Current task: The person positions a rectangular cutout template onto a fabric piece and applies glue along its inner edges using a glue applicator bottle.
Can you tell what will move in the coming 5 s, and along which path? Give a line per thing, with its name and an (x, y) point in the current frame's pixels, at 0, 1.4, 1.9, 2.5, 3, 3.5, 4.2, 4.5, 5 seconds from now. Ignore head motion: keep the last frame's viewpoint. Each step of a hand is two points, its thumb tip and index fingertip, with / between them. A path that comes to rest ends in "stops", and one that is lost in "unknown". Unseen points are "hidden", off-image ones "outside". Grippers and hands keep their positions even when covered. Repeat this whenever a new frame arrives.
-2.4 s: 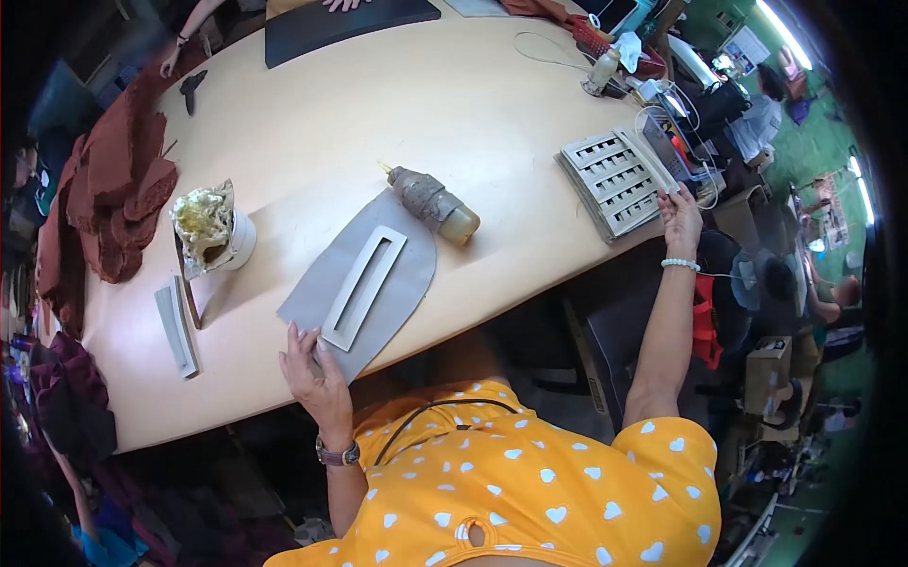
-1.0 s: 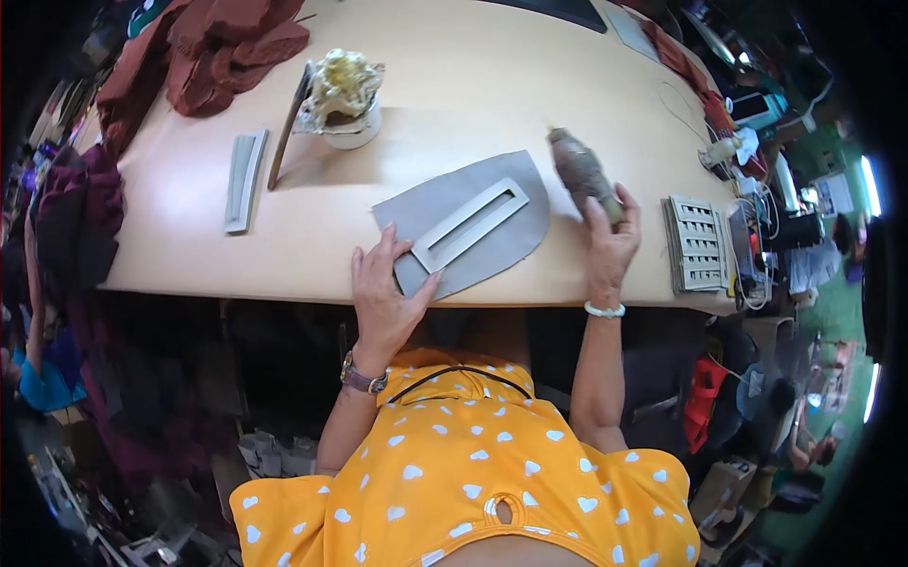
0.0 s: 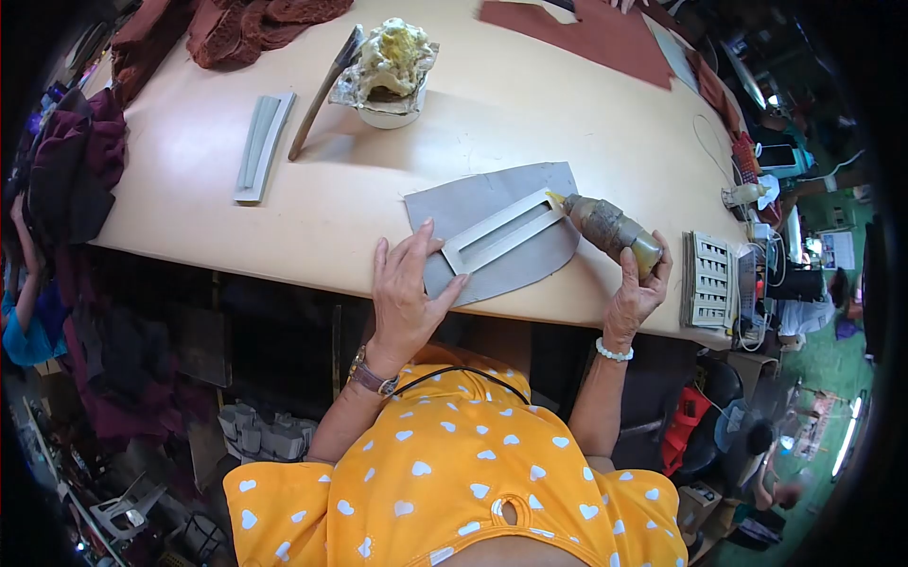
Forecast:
glue applicator bottle: (610, 232) (620, 254) (609, 255) (530, 299) (605, 199) stops
pale rectangular cutout frame: (504, 232) (504, 232) (504, 232) (504, 232) (504, 232) (499, 232) (603, 217) (735, 272) (729, 292)
left hand: (459, 279)/(428, 220) (458, 279)/(422, 218) (458, 277)/(426, 219) (437, 267)/(423, 218) (445, 264)/(426, 218) stops
right hand: (624, 248)/(654, 231) (642, 275)/(654, 263) (625, 275)/(643, 262) (566, 317)/(580, 288) (617, 227)/(630, 222) (560, 217)/(563, 201) (670, 240)/(665, 229) (731, 320)/(739, 312) (722, 329)/(728, 324)

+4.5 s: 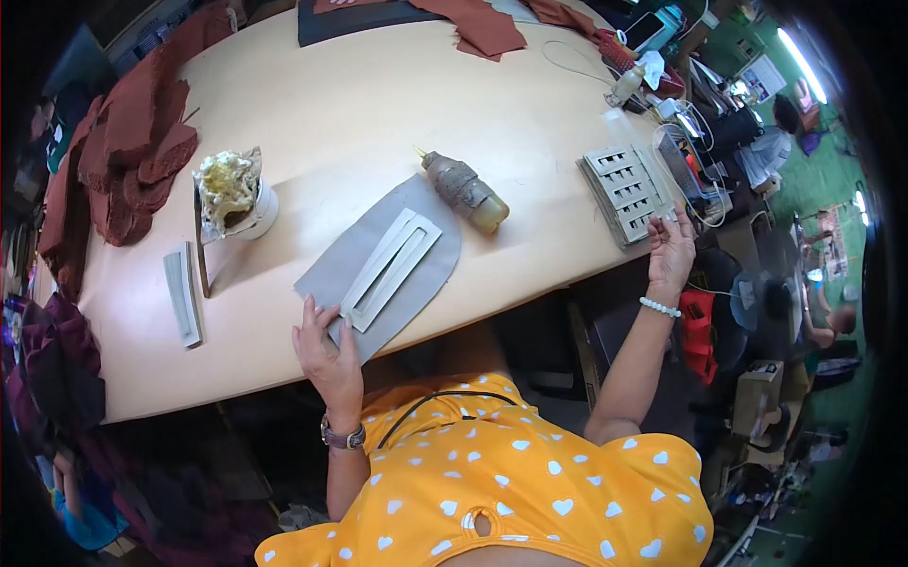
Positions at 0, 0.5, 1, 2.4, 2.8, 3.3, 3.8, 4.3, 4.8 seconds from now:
glue applicator bottle: (463, 191) (463, 191) (463, 191) (484, 180) (492, 218) (471, 216) (457, 221) (389, 300) (476, 241)
pale rectangular cutout frame: (641, 167) (654, 187) (652, 185) hidden hidden hidden hidden hidden hidden
left hand: (346, 322)/(311, 295) (347, 320)/(311, 295) (346, 321)/(312, 296) (363, 329)/(310, 298) stops
right hand: (666, 214)/(672, 201) (669, 226)/(674, 217) (668, 223)/(672, 216) (517, 203)/(524, 178) (530, 218)/(535, 201) (498, 216)/(517, 193) (489, 221)/(509, 191) (430, 303)/(449, 260) (523, 235)/(530, 220)

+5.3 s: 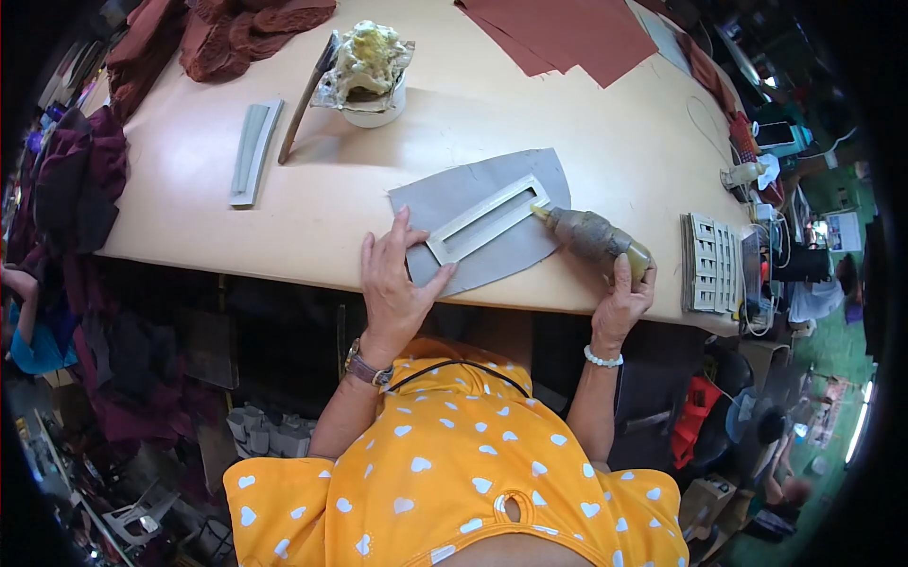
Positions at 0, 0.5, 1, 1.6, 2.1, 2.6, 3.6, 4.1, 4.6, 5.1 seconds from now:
glue applicator bottle: (596, 242) (513, 288) (608, 196) (598, 200) stops
pale rectangular cutout frame: (488, 220) (488, 220) (488, 220) (485, 221) (488, 217) (499, 216) (723, 270) (712, 268) (711, 269) hidden
left hand: (448, 266)/(404, 205) (421, 255)/(400, 209) (432, 255)/(407, 207) unknown
right hand: (621, 257)/(632, 247) (546, 300)/(560, 276) (624, 226)/(631, 219) (548, 200)/(545, 189) (556, 195)/(554, 186) (571, 199)/(569, 196) (724, 323)/(726, 319) (712, 313)/(715, 311) (714, 316)/(716, 316) (587, 226)/(631, 204)

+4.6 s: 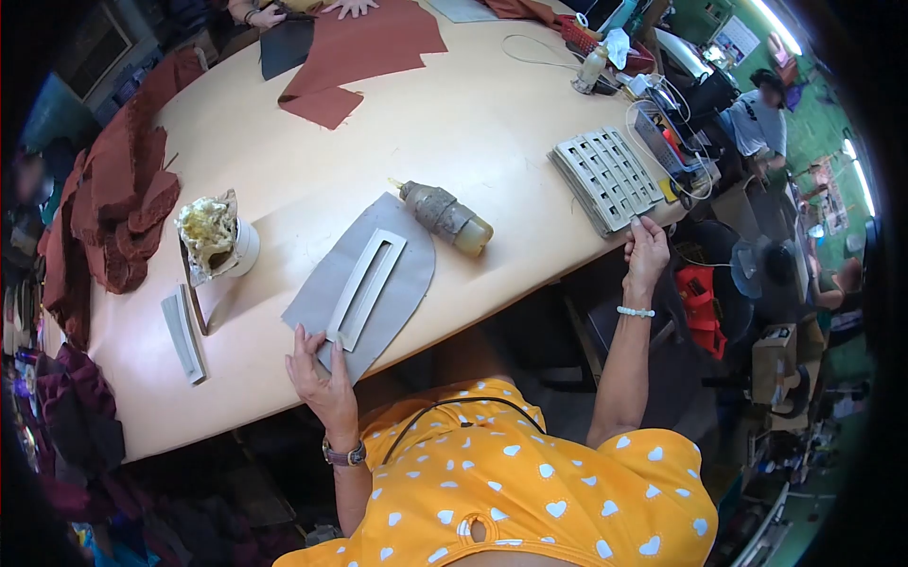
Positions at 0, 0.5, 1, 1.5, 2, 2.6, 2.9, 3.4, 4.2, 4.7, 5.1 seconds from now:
glue applicator bottle: (444, 215) (438, 215) (457, 218) (449, 223) (446, 222) (437, 234) (409, 283) (433, 286) (449, 271) (448, 278) (442, 202)
right hand: (636, 220)/(640, 217) (444, 239)/(470, 191) (476, 222)/(492, 189) (459, 232)/(479, 194) (455, 227)/(474, 192) (445, 239)/(461, 203) (416, 294)/(430, 253) (445, 284)/(448, 254) (457, 277)/(471, 248) (469, 278)/(458, 258) (442, 226)/(444, 211)

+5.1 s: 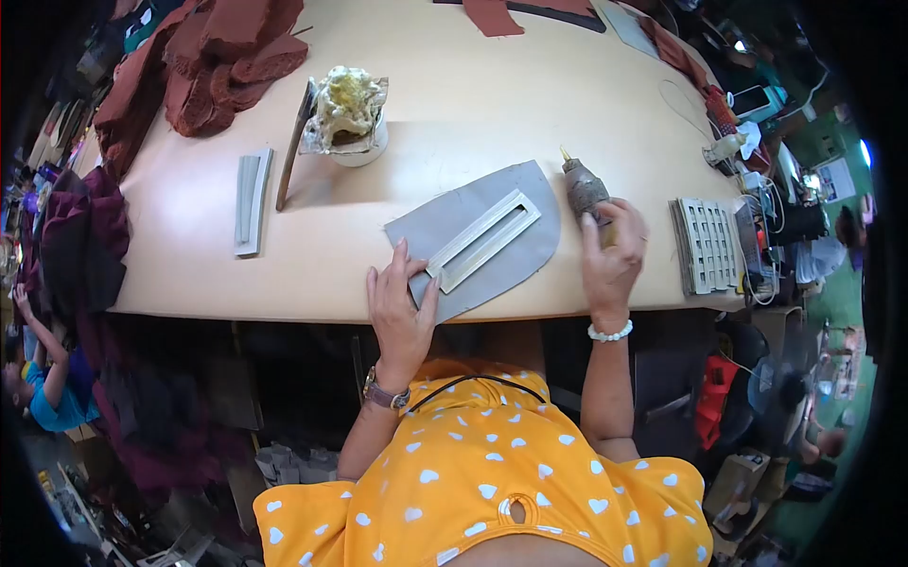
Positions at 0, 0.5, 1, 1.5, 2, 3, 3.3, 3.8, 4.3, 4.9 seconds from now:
glue applicator bottle: (589, 197) (594, 205) (594, 205) (594, 205) (594, 205) (593, 219) (585, 213) (584, 211) (550, 236) (544, 266)
pale rectangular cutout frame: (482, 241) (483, 237) (576, 212) (710, 209) (705, 211) hidden hidden hidden hidden hidden
right hand: (593, 219)/(601, 207) (542, 206)/(540, 196) (636, 185)/(627, 176) (742, 201)/(739, 203) (738, 191)/(738, 187) (617, 226)/(632, 211) (603, 214)/(621, 204) (604, 210)/(616, 204) (569, 243)/(589, 227) (576, 265)/(580, 247)

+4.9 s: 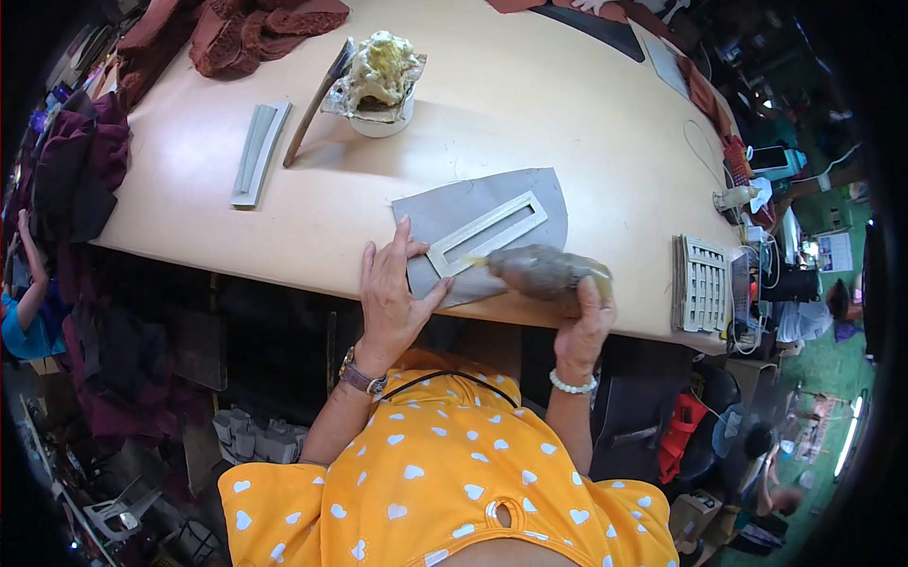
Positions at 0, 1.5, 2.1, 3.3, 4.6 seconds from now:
glue applicator bottle: (546, 274) (610, 263) (601, 254) (599, 274) (608, 226)
left hand: (444, 282)/(407, 218) (443, 281)/(415, 221) (443, 281)/(417, 223) (425, 267)/(414, 224) (427, 266)/(414, 224)
right hand: (579, 279)/(585, 262) (624, 278)/(652, 264) (617, 266)/(636, 256) (622, 286)/(628, 278) (636, 253)/(633, 244)

